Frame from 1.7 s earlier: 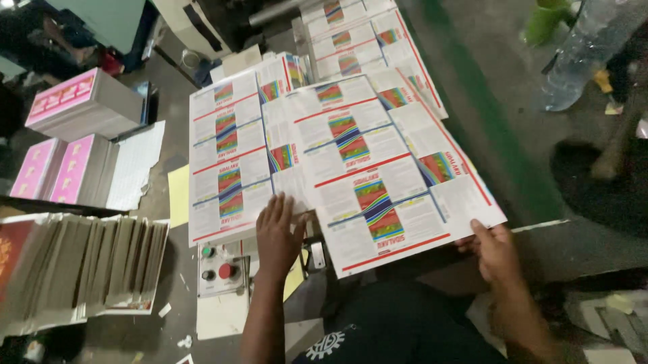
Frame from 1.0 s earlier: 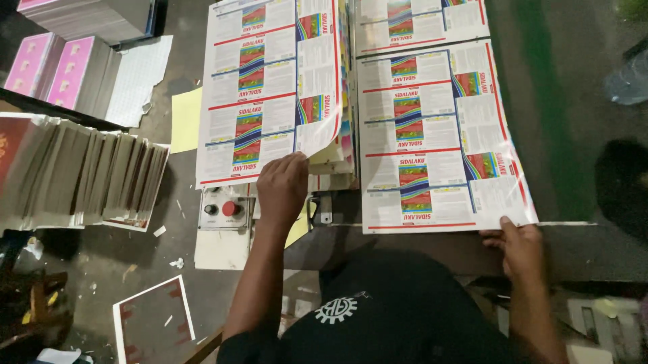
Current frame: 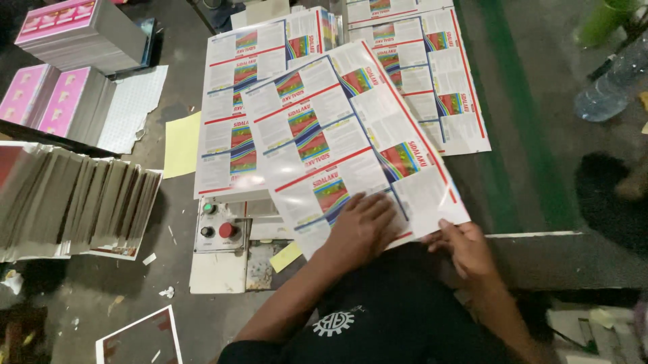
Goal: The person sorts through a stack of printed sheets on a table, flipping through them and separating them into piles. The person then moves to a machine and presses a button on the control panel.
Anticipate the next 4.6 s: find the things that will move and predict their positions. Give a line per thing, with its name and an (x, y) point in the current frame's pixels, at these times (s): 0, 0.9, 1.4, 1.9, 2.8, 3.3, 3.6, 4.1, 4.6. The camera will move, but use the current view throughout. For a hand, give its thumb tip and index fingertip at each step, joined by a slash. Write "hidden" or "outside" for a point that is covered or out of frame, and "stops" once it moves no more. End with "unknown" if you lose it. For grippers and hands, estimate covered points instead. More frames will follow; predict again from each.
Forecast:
printed label sheet: (349, 150) (444, 168) (429, 144) (411, 49) stops
printed label sheet: (243, 86) (276, 106) (282, 119) (314, 150) (452, 164) (443, 169) (430, 147) (408, 58) (408, 58)
printed label sheet: hidden hidden hidden (231, 72) (231, 72) (274, 106) (280, 114) (305, 142) (387, 159)
left hand: (394, 232)/(393, 210) (309, 177)/(308, 169) (316, 180)/(315, 175) (377, 217)/(376, 207) (333, 193)/(312, 164) (309, 167)/(308, 166) (321, 180)/(318, 175) (380, 219)/(379, 208) (350, 191)/(344, 174)
right hand: (442, 225)/(432, 232) (523, 254)/(520, 244) (497, 214)/(495, 207) (436, 225)/(430, 212) (532, 241)/(529, 230) (520, 254)/(517, 246) (500, 222)/(496, 216) (447, 226)/(443, 212) (487, 216)/(479, 210)

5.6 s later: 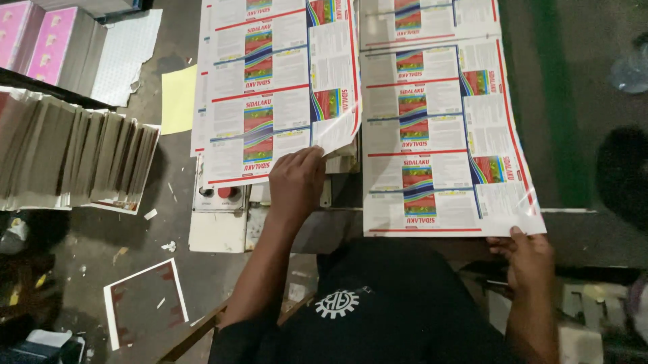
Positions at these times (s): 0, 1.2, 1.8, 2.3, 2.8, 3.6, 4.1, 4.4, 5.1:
printed label sheet: (446, 140) (414, 5) (414, 5) (414, 5) (414, 5) hidden hidden hidden hidden
printed label sheet: (283, 86) (353, 165) (453, 144) (430, 139) (448, 33) stops
printed label sheet: hidden (225, 66) (225, 66) (270, 79) (262, 85) (418, 147) (463, 152) (454, 149) (427, 95)
printed label sheet: hidden hidden hidden hidden hidden (256, 70) (273, 75) (284, 87) (281, 90)
left hand: (322, 160)/(320, 153) (397, 203)/(394, 182) (316, 164)/(306, 139) (321, 156)/(318, 148) (316, 165)/(313, 152) (347, 166)/(339, 145) (314, 158)/(313, 151) (331, 158)/(328, 154) (332, 167)/(330, 163)
right hand: (514, 229)/(511, 221) (464, 198)/(458, 189) (529, 222)/(533, 210) (512, 231)/(514, 219) (505, 197)/(511, 184) (507, 209)/(510, 195) (533, 237)/(535, 225) (523, 235)/(526, 225) (495, 189)/(504, 177)

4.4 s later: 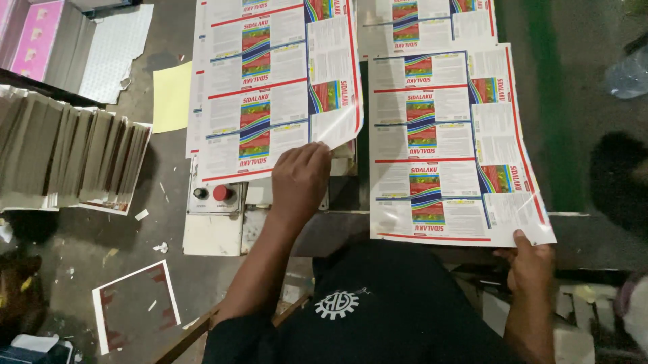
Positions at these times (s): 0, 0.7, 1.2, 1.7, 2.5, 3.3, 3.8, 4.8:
printed label sheet: (454, 147) (430, 93) (430, 93) (430, 93) (430, 93) hidden hidden hidden
printed label sheet: (280, 83) (277, 87) (327, 127) (431, 129) (440, 136) (426, 17) stops
printed label sheet: hidden hidden (204, 67) (204, 67) (281, 87) (330, 127) (421, 127) (440, 134)
printed label sheet: hidden hidden hidden hidden hidden (208, 82) (208, 82) (280, 87)
left hand: (328, 156)/(326, 151) (330, 165)/(327, 160) (411, 221)/(406, 204) (327, 161)/(303, 131) (325, 161)/(323, 154) (411, 217)/(408, 201) (317, 158)/(311, 134) (321, 163)/(319, 156)
right hand: (517, 231)/(520, 222) (490, 186)/(499, 174) (425, 200)/(415, 192) (516, 212)/(512, 205) (503, 221)/(501, 213) (425, 207)/(418, 196) (510, 207)/(504, 202) (503, 217)/(500, 208)

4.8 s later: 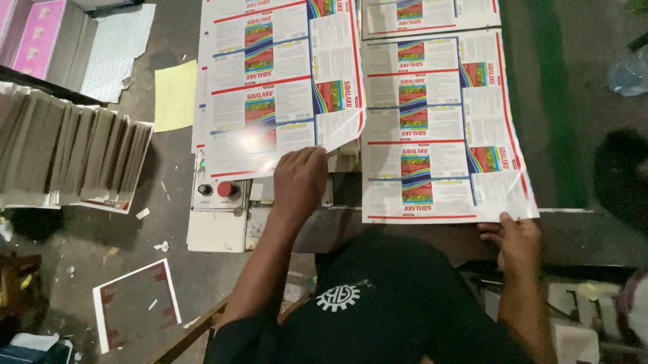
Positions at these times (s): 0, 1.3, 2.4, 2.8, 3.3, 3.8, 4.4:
printed label sheet: (443, 129) (451, 11) (451, 11) (451, 11) hidden hidden hidden
printed label sheet: (287, 81) (441, 131) (456, 121) (456, 73) stops
printed label sheet: hidden (266, 64) (289, 81) (293, 85) (364, 129) (445, 135) (453, 139)
printed label sheet: hidden hidden hidden hidden (231, 68) (231, 68) (286, 73)
left hand: (325, 158)/(323, 152) (331, 152)/(319, 128) (329, 155)/(327, 150) (346, 170)/(344, 162) (411, 212)/(410, 192) (333, 163)/(310, 131) (324, 148)/(322, 138)
right hand: (503, 214)/(501, 206) (514, 213)/(512, 204) (498, 199)/(496, 192) (481, 197)/(482, 183) (455, 202)/(443, 203) (519, 219)/(514, 212) (513, 227)/(509, 221)

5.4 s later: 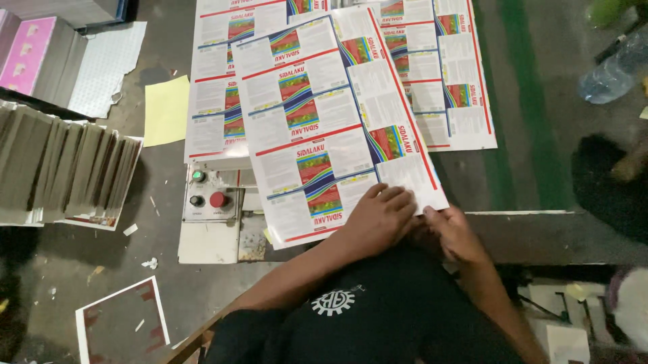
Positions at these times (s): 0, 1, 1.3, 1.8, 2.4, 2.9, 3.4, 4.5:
printed label sheet: (334, 129) (461, 145) (444, 145) (423, 90) stops
printed label sheet: (218, 76) (218, 76) (281, 72) (284, 84) (358, 143) (445, 154) (435, 156) (390, 61)
left hand: (416, 221)/(411, 206) (315, 156)/(313, 142) (318, 144)/(318, 137) (331, 173)/(331, 157) (244, 205)/(240, 206) (206, 190)/(188, 192) (199, 191)/(188, 189) (196, 193)/(175, 193)
right hand: (428, 211)/(417, 209) (533, 233)/(528, 225) (515, 229)/(511, 223) (501, 190)/(512, 181) (451, 194)/(445, 182) (527, 233)/(525, 221) (511, 235)/(511, 227) (491, 205)/(511, 190)

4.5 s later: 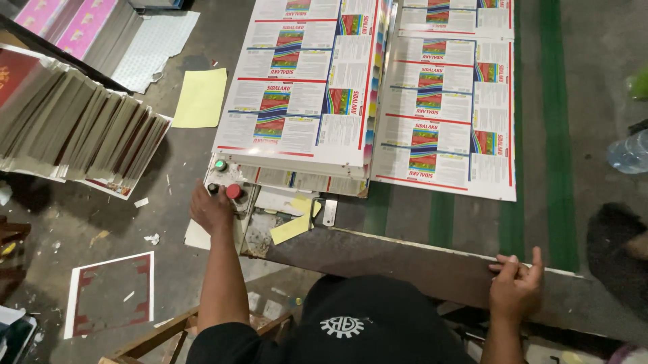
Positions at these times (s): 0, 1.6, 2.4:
black control knob: (213, 188) (202, 179) (202, 179)
left hand: (222, 187)/(203, 183) (87, 322)/(70, 330) (85, 343)/(98, 355)

